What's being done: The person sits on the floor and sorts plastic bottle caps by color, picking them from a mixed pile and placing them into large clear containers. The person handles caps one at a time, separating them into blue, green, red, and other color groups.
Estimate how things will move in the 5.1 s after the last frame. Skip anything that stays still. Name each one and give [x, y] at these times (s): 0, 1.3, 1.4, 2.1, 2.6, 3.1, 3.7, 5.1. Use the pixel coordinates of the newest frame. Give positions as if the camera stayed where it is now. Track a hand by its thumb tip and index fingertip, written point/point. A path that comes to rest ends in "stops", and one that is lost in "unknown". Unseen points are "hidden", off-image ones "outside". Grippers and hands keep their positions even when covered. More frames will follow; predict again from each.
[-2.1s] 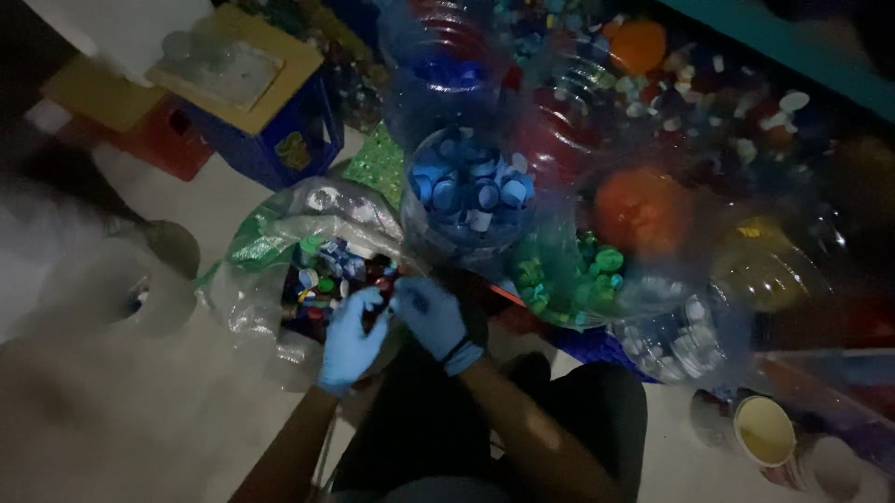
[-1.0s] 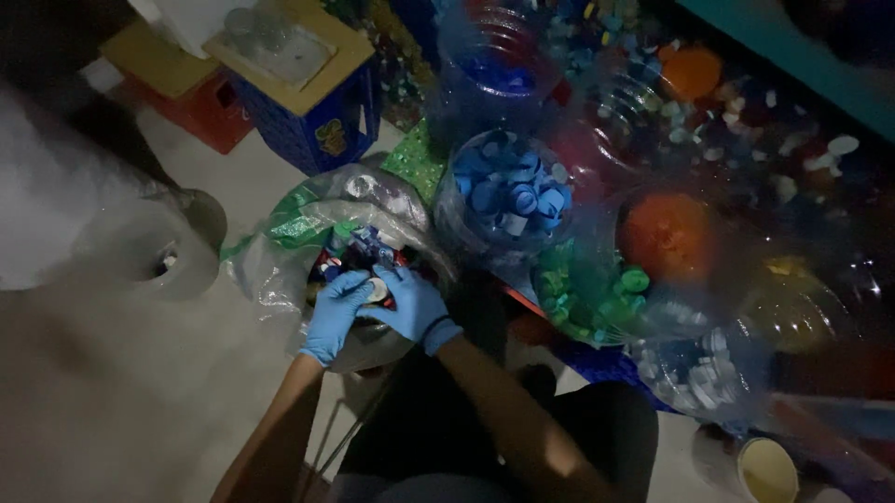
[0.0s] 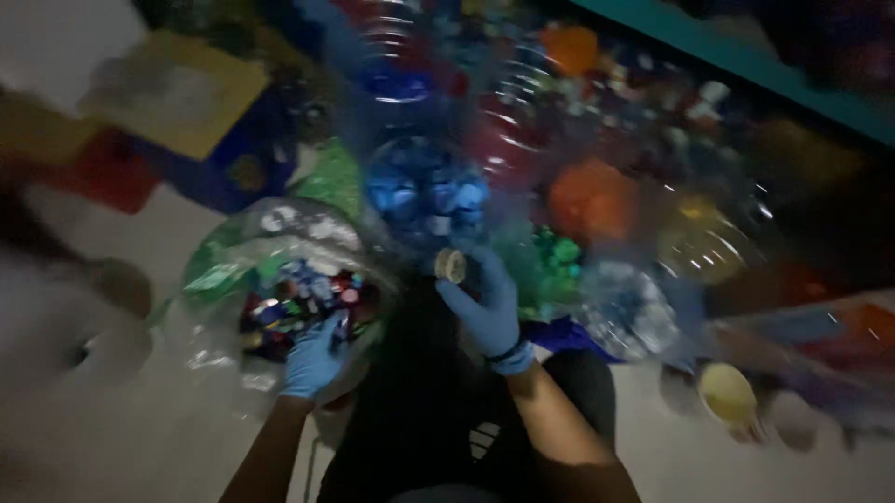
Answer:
left hand: [347, 342]/[341, 315] [342, 309]/[353, 293] [359, 320]/[368, 295] [428, 261]/[432, 241] [340, 201]/[341, 190] [319, 347]/[281, 315] [306, 318]/[294, 310] [306, 303]/[315, 314]
right hand: [447, 278]/[462, 244] [660, 343]/[675, 327] [590, 344]/[595, 326] [463, 342]/[469, 316] [506, 342]/[507, 326] [494, 343]/[494, 327] [497, 345]/[495, 334] [311, 315]/[308, 295]

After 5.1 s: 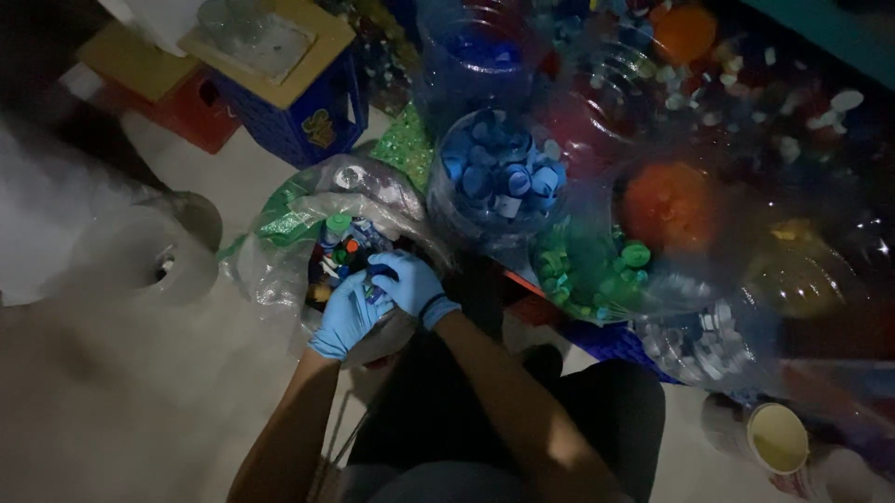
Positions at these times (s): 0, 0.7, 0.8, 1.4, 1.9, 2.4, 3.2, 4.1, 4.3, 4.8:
dark blue bottle cap: [375, 291] [376, 282] [371, 288] [371, 294] [408, 200] [500, 26] hidden hidden hidden hidden
green bottle cap: hidden hidden hidden hidden [378, 273] [372, 270] [465, 259] [693, 225] hidden hidden
left hand: [368, 264]/[375, 276] [359, 259]/[369, 274] [358, 259]/[367, 276] [370, 276]/[385, 277] [371, 259]/[389, 256] [359, 254]/[384, 263] [468, 271]/[469, 248] [692, 237]/[711, 218] [700, 238]/[717, 210] [450, 275]/[457, 260]
right hand: [370, 276]/[369, 257] [387, 257]/[380, 254] [375, 273]/[367, 264] [364, 299]/[361, 269] [401, 213]/[407, 179] [492, 35]/[506, 5] [535, 244]/[527, 225] [563, 318]/[557, 307] [562, 317]/[556, 307] [558, 323]/[548, 311]

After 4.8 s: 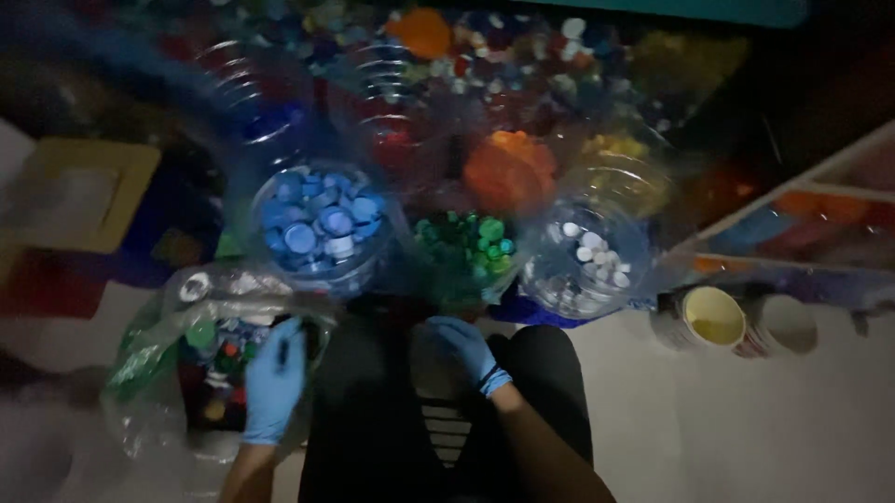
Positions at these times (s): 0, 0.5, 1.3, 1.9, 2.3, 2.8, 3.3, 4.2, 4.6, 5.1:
green bottle cap: hidden hidden hidden [382, 317] [479, 226] hidden hidden hidden hidden hidden
green bottle cap: hidden hidden hidden hidden hidden [318, 371] [294, 354] hidden hidden hidden
left hand: [297, 342]/[300, 325] [247, 382]/[228, 369] [246, 364]/[237, 362] [374, 304]/[373, 296] [285, 325]/[289, 319] [321, 371]/[316, 360] [298, 352]/[292, 342] [232, 349]/[237, 342] [229, 366]/[227, 359] [210, 373]/[208, 366]
right hand: [440, 328]/[429, 321] [405, 333]/[392, 324] [361, 341]/[351, 329] [370, 332]/[371, 296] [473, 238]/[485, 207] [427, 284]/[419, 262] [337, 365]/[331, 338] [489, 226]/[502, 193] [459, 277]/[458, 256] [362, 374]/[353, 349]

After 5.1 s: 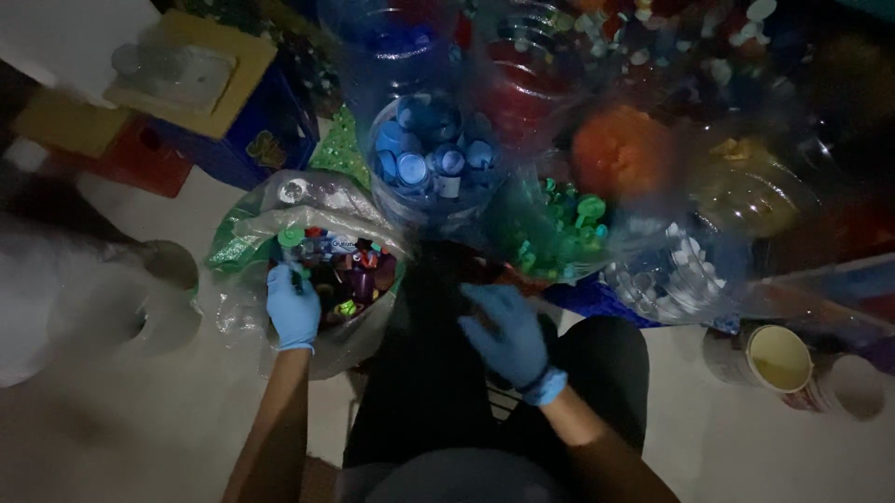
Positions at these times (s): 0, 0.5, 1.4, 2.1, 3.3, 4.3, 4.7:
dark green bottle cap: [298, 281] [408, 297] hidden hidden hidden hidden hidden
left hand: [298, 274]/[299, 267] [402, 291]/[403, 278] [328, 304]/[319, 291] [325, 311]/[329, 294] [398, 33]/[398, 10] [307, 288]/[306, 278] [320, 295]/[316, 284]
right hand: [464, 314]/[463, 288] [407, 301]/[411, 285] [599, 226]/[611, 207] [503, 303]/[503, 280] [484, 263]/[483, 235] [373, 275]/[371, 254] [356, 292]/[352, 273]

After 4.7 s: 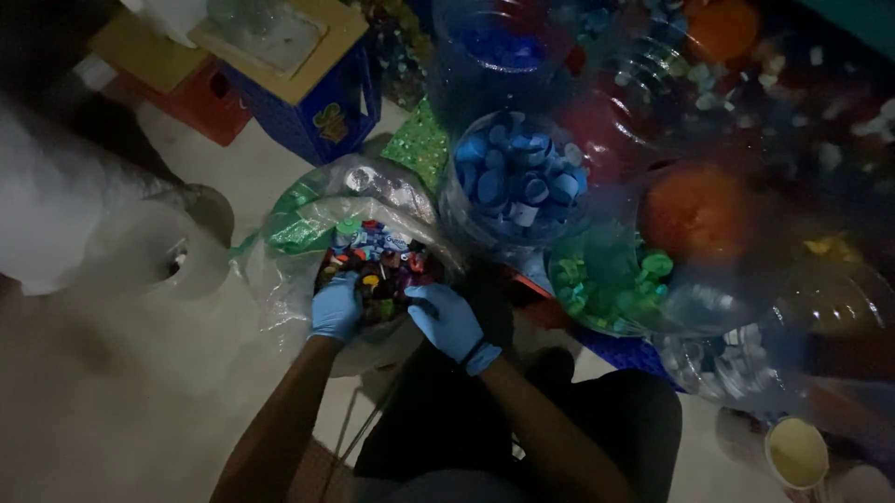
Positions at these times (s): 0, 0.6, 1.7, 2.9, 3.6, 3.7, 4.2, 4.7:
green bottle cap: hidden hidden [402, 280] [724, 281] hidden hidden hidden hidden
dark blue bottle cap: hidden hidden [380, 285] [473, 219] [523, 7] [517, 7] hidden hidden
left hand: [359, 290]/[356, 277] [379, 283]/[377, 269] [380, 282]/[383, 273] [469, 218]/[470, 203] [516, 3]/outside outside outside [361, 275]/[360, 259]
right hand: [406, 306]/[406, 284] [379, 296]/[378, 272] [402, 284]/[400, 259] [719, 283]/[750, 261] [713, 283]/[731, 261] [709, 282]/[727, 265] [705, 284]/[721, 271] [682, 302]/[694, 285]

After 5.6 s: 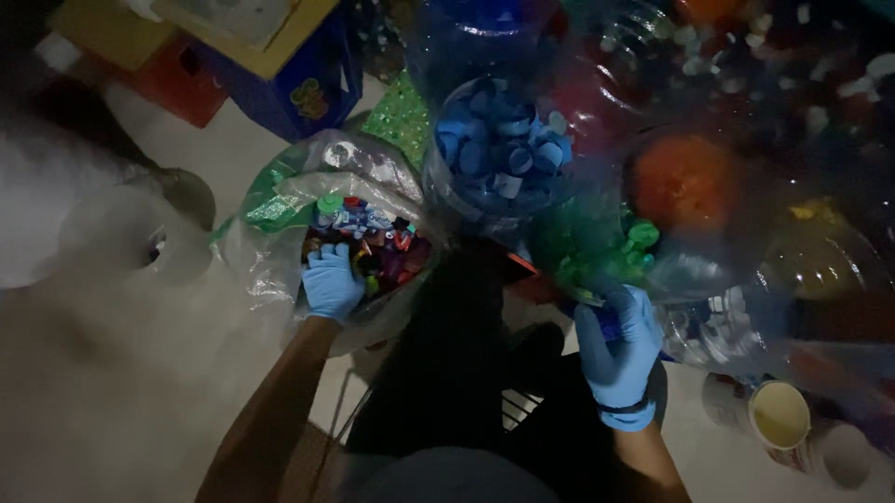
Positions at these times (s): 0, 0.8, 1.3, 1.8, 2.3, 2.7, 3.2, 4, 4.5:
left hand: [363, 277]/[349, 255] [395, 284]/[394, 270] [401, 284]/[395, 279] [398, 270]/[390, 273] [453, 279]/[458, 271] [442, 239]/[453, 236] [389, 241]/[394, 232] [411, 245]/[413, 240] [407, 256]/[404, 245]
right hand: [584, 304]/[595, 282] [582, 305]/[588, 281] [579, 313]/[588, 289] [561, 319]/[580, 284] [459, 304]/[469, 259] [568, 195]/[586, 161] [674, 49]/[720, 15] [527, 282]/[526, 249] [536, 308]/[537, 279]

